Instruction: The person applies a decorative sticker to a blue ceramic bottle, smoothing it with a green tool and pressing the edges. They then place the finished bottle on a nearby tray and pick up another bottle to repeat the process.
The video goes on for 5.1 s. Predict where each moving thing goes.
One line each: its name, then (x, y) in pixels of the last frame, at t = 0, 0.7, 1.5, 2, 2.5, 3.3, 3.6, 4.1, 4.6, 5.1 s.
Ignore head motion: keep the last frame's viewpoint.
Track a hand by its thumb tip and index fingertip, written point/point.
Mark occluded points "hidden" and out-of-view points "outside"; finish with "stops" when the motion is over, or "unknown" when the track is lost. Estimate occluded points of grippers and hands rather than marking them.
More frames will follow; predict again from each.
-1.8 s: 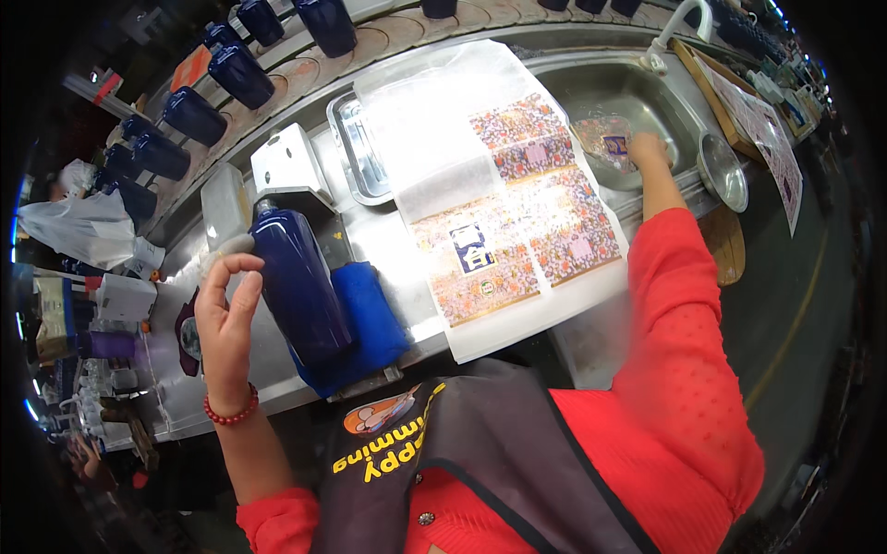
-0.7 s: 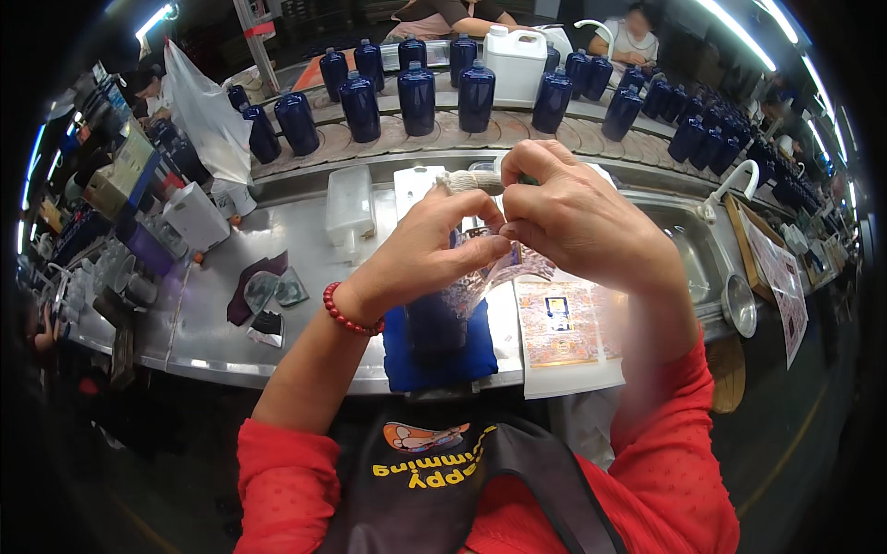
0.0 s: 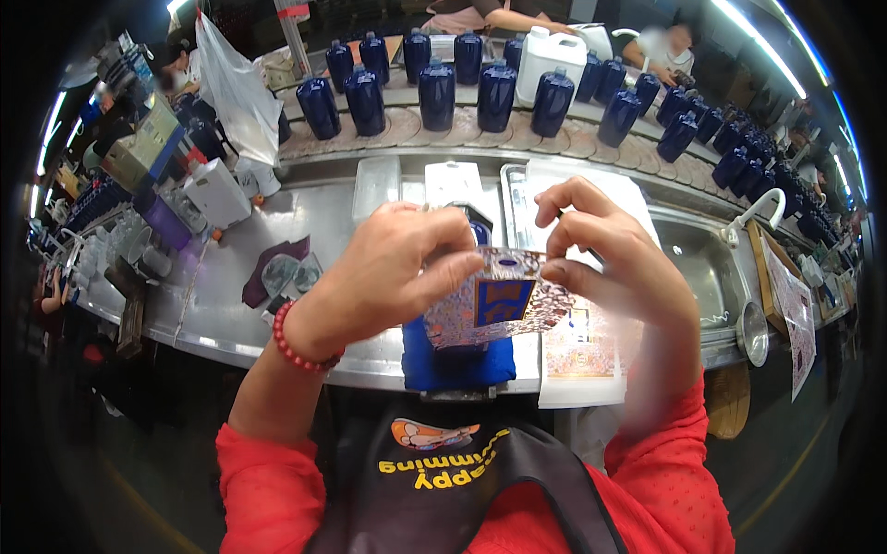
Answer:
decorative floral sticker: (499, 298) (466, 297) (462, 289) stops
left hand: (472, 266)/(454, 261) (440, 245)/(434, 256) (456, 320)/(437, 252) (448, 322)/(434, 249) (452, 312)/(434, 236) (451, 319)/(435, 237) (449, 335)/(436, 246) (446, 339)/(434, 244) (448, 329)/(430, 237) (450, 327)/(431, 235)
right hand: (543, 278)/(561, 262) (498, 243)/(509, 247) (479, 305)/(481, 249) (477, 305)/(491, 243) (477, 302)/(490, 239) (478, 310)/(490, 239) (484, 330)/(495, 253) (479, 342)/(494, 252) (480, 328)/(493, 243) (477, 320)/(491, 235)

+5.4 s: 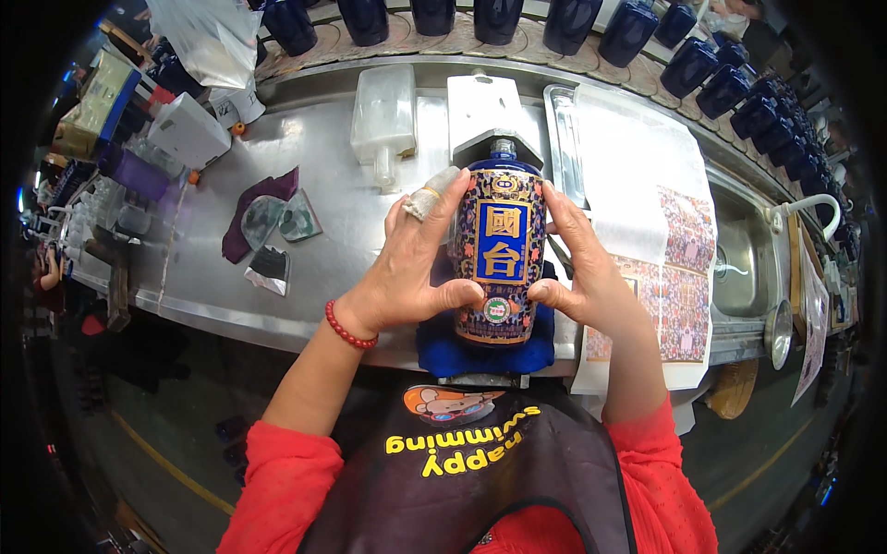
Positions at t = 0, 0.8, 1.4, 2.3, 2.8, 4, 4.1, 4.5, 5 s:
blue ceramic bottle: (499, 248) (501, 247) (500, 251) (499, 249) (509, 246) stops
decorative floral sticker: (499, 255) (504, 254) (501, 253) (500, 253) (513, 250) stops
left hand: (487, 306)/(459, 175) (474, 339)/(442, 222) (476, 327)/(460, 218) (477, 350)/(444, 217) (497, 345)/(469, 271) (471, 260)/(466, 241) (468, 256)/(467, 236) (470, 239)/(469, 236) (471, 286)/(459, 232)
right hand: (521, 307)/(544, 184) (520, 319)/(548, 210) (517, 378)/(538, 302) (516, 369)/(538, 300) (542, 329)/(543, 282) (549, 336)/(552, 286) stops

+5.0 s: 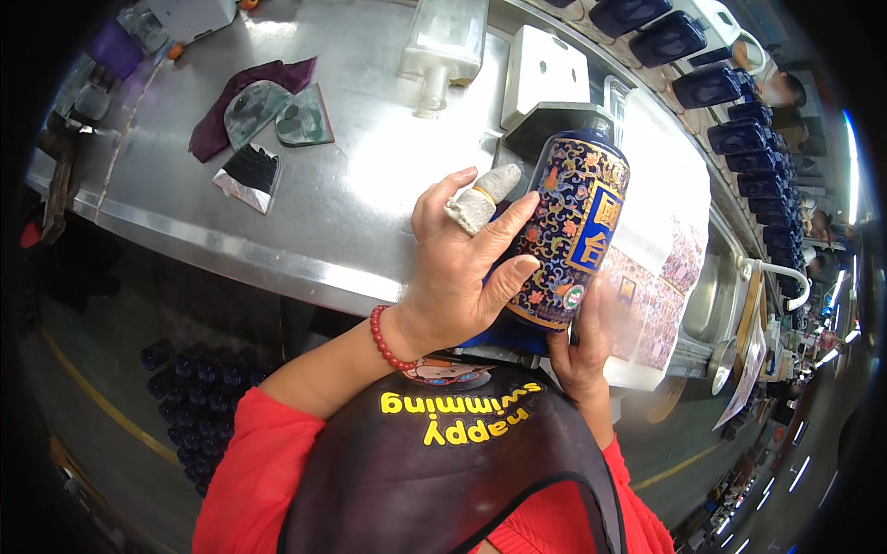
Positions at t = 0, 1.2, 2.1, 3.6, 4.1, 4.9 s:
left hand: (532, 257)/(524, 193) (505, 346)/(507, 267) (484, 342)/(486, 287) (515, 311)/(542, 272) (525, 312)/(539, 243) (557, 252)/(548, 142)
right hand: (551, 317)/(587, 274) (561, 317)/(590, 269) (553, 305)/(588, 263) (534, 310)/(553, 287) (553, 305)/(580, 265) (581, 251)/(600, 184)

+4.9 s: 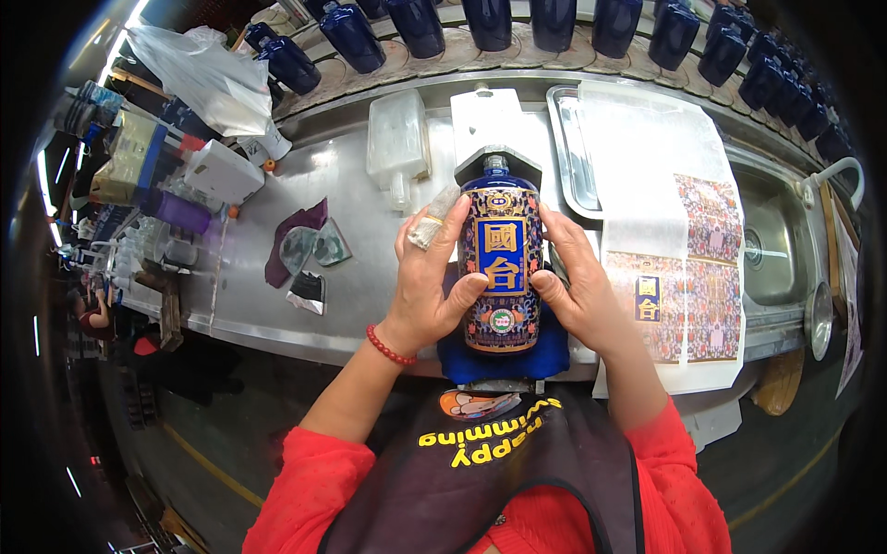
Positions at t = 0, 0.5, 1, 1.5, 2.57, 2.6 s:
green scraper: (557, 263) (557, 263) (567, 268) (577, 272) (577, 292) (580, 293)
left hand: (490, 285)/(461, 200) (486, 291)/(455, 195) (491, 341)/(464, 205) (493, 342)/(466, 209) (506, 347)/(447, 251) (506, 348)/(446, 251)
right hand: (528, 274)/(541, 205) (531, 275)/(541, 199) (525, 341)/(540, 228) (560, 285)/(554, 239) (590, 261)/(581, 259) (591, 262)/(582, 258)

